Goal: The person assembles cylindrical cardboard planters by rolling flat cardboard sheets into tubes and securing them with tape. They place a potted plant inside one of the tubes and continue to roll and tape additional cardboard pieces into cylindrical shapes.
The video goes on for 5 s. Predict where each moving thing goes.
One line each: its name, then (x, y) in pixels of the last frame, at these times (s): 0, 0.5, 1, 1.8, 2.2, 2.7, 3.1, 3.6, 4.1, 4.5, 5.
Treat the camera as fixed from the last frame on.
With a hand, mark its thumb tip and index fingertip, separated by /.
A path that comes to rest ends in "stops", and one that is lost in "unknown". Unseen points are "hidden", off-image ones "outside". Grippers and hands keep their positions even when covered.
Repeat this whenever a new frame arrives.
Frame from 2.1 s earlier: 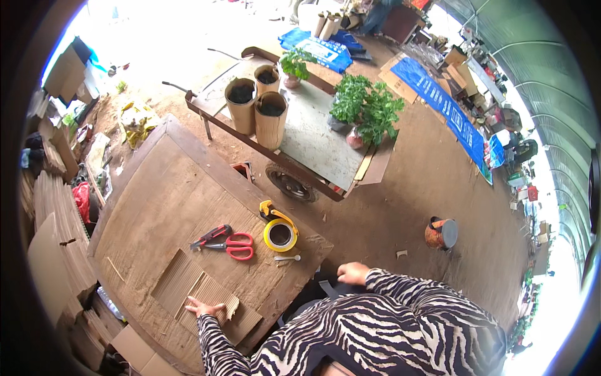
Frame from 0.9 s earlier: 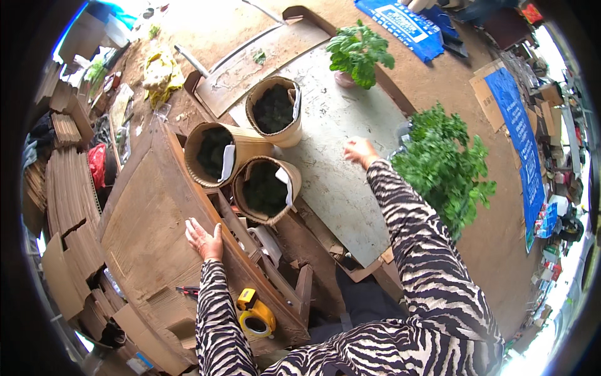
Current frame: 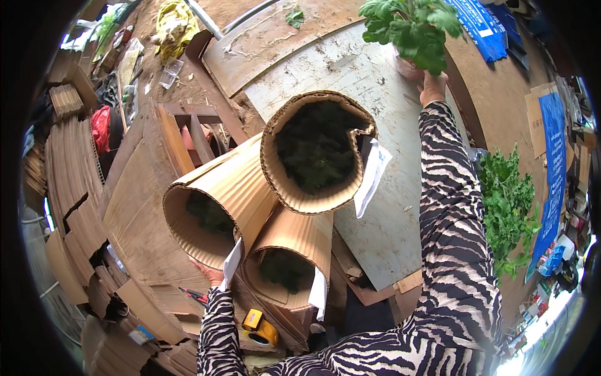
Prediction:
leafy plant in a bagged red pot: (413, 38) (403, 33) (491, 168) (279, 361) (240, 361) (220, 359) (195, 344) (186, 329) (181, 339) stops
folded white paper label: hidden hidden (438, 130) hidden hidden (195, 353) (166, 305) stops
left hand: (219, 250)/(202, 246) (226, 244)/(196, 235) (231, 228)/(200, 220) (260, 361)/(259, 350) (240, 356)/(238, 350) (192, 344)/(191, 340) (168, 299)/(171, 300) (218, 320)/(211, 311) (218, 322)/(215, 317) (220, 314)/(223, 311) (220, 308)/(221, 305)
right hand: (421, 55)/(431, 62) (411, 58)/(417, 63) (451, 175)/(442, 159) (328, 341)/(322, 325) (280, 347)/(280, 334) (262, 342)/(263, 331) (238, 342)/(245, 333) (204, 318)/(216, 308) (212, 329)/(194, 302) stops

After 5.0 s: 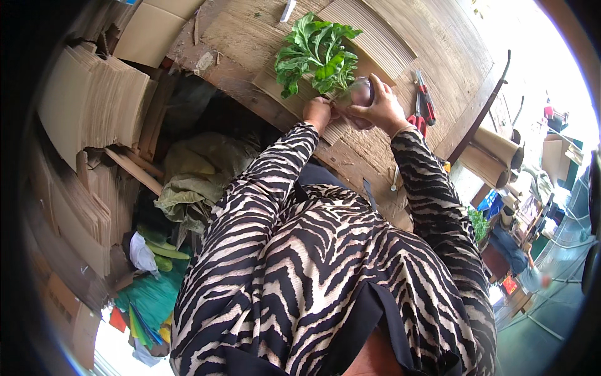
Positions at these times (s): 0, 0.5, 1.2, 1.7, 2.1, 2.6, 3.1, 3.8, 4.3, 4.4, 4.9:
leafy plant in a bagged red pot: (325, 66) (327, 66) (326, 75) (327, 73) (327, 74) (326, 73) (325, 73) (325, 75) (332, 78) stops
left hand: (328, 100)/(337, 101) (330, 95)/(322, 100) (330, 102)/(322, 105) (327, 103)/(322, 105) (326, 101)/(322, 104) (322, 103)/(321, 105) (310, 114)/(303, 115) (332, 134)/(328, 134) (325, 130)/(330, 107) (324, 131)/(327, 112) (334, 127)/(327, 107)
right hand: (348, 112)/(373, 74) (349, 110)/(372, 73) (352, 115)/(371, 80) (354, 114)/(371, 79) (358, 113)/(373, 78) (354, 114)/(370, 78) (350, 114)/(370, 77) (357, 113)/(371, 78) (363, 118)/(375, 84) (363, 120)/(376, 87) (362, 124)/(377, 88)

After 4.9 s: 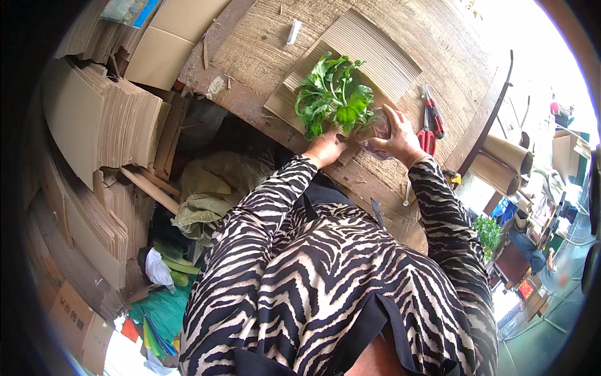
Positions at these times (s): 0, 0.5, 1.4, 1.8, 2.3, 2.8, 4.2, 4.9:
leafy plant in a bagged red pot: (341, 102) (341, 101) (331, 110) (333, 110) (334, 111) (336, 112) (340, 99) (345, 117)
corrugated cardboard sheet: (359, 73) (359, 73) (358, 86) (363, 85) (360, 88) (361, 88) (397, 74) (381, 69)
left hand: (345, 147)/(338, 126) (325, 151)/(320, 149) (344, 151)/(347, 150) (342, 137)/(347, 142) (338, 138)/(342, 139) (345, 142)/(349, 144) (361, 166)/(390, 130) (329, 122)/(338, 100)
right hand: (373, 143)/(385, 106) (369, 143)/(386, 106) (357, 154)/(378, 116) (357, 146)/(374, 118) (359, 148)/(374, 120) (355, 159)/(375, 122) (353, 150)/(367, 124) (364, 152)/(371, 122)

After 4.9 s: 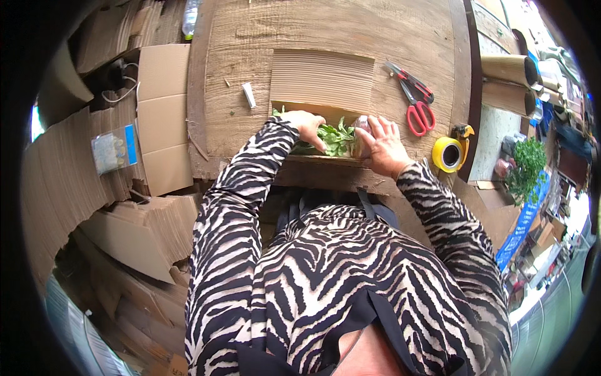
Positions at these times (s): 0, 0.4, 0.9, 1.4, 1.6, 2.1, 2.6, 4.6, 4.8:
leafy plant in a bagged red pot: (334, 137) (310, 112) (310, 97) (330, 99) (337, 93) (305, 71) (296, 65) (383, 91) (382, 91)
corrugated cardboard sheet: (321, 102) (322, 95) (319, 95) (323, 95) (323, 94) (316, 89) stops
left hand: (322, 151)/(323, 122) (354, 142)/(360, 119) (359, 132)/(364, 106) (334, 114)/(320, 101) (332, 101)/(315, 97) (357, 114)/(365, 82) (348, 93)/(336, 80) (367, 87)/(365, 85) (363, 88)/(364, 86)
right hand: (366, 158)/(358, 130) (370, 147)/(356, 112) (366, 137)/(373, 94) (370, 140)/(367, 97) (370, 137)/(369, 92) (372, 123)/(369, 81) (372, 125)/(371, 83) (372, 116)/(366, 91) (372, 119)/(366, 93)

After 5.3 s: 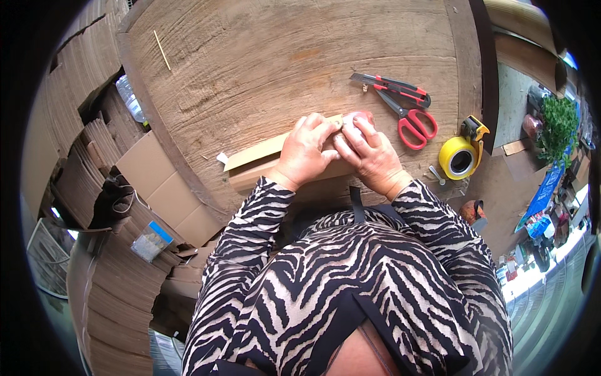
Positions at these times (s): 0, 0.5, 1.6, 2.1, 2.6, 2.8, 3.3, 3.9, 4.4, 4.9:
leafy plant in a bagged red pot: (358, 122) (363, 149) (365, 155) (371, 153) hidden hidden hidden (369, 140) stops
corrugated cardboard sheet: (285, 158) (294, 172) (300, 182) (300, 176) (301, 166) (299, 167) (297, 171) (295, 166) (287, 166) (286, 161)
yellow tape dispenser: (460, 153) (460, 153) (456, 139) (412, 208) (363, 190) (361, 189) (363, 193) (368, 213) (372, 247) (365, 212)
left hand: (335, 152)/(336, 127) (347, 175)/(347, 157) (346, 178)/(350, 167) (352, 173)/(355, 164) (357, 166)/(357, 159) (356, 168)/(355, 163) (355, 169)/(357, 165) (354, 162)/(353, 139) (349, 162)/(350, 128) (351, 157)/(350, 126)
right hand: (353, 157)/(338, 137) (383, 169)/(392, 137) (456, 140)/(474, 134) (425, 204)/(429, 161) (376, 175)/(382, 140) (371, 176)/(377, 139) (364, 173)/(371, 135) (374, 202)/(385, 176) (369, 248)/(379, 228) (369, 199)/(373, 185)

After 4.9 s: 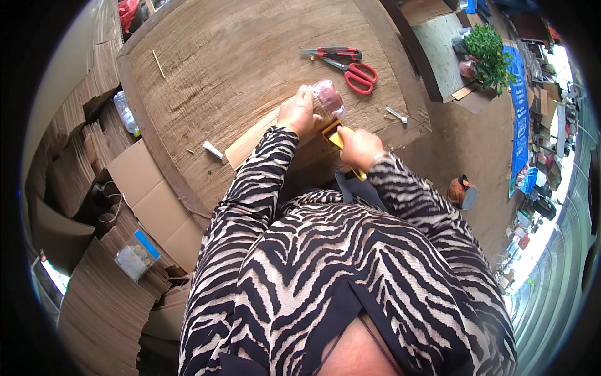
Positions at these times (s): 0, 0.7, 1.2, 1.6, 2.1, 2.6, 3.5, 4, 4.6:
leafy plant in a bagged red pot: (328, 98) (325, 102) (327, 107) (330, 111) (333, 117) (312, 129) (338, 166) (334, 89) (305, 97)
corrugated cardboard sheet: (264, 134) (267, 138) (278, 136) (282, 137) (335, 122) (314, 135) (336, 149) (334, 146) (309, 166)
yellow tape dispenser: (343, 146) (388, 142) (388, 142) (388, 142) (388, 142) (388, 142) (388, 142) (385, 138) (376, 117)
left hand: (318, 117)/(309, 90) (325, 130)/(300, 89) (252, 145)/(237, 142) (234, 173)/(243, 165) (302, 138)/(292, 116) (287, 149)/(284, 118) (323, 158)/(356, 132) (331, 188)/(354, 159) (329, 125)/(327, 121)
right hand: (345, 147)/(345, 137) (366, 125)/(371, 92) (323, 123)/(298, 97) (338, 121)/(311, 90) (365, 107)/(349, 69) (330, 122)/(314, 87) (358, 156)/(364, 138) (387, 142)/(398, 130) (387, 124)/(379, 99)

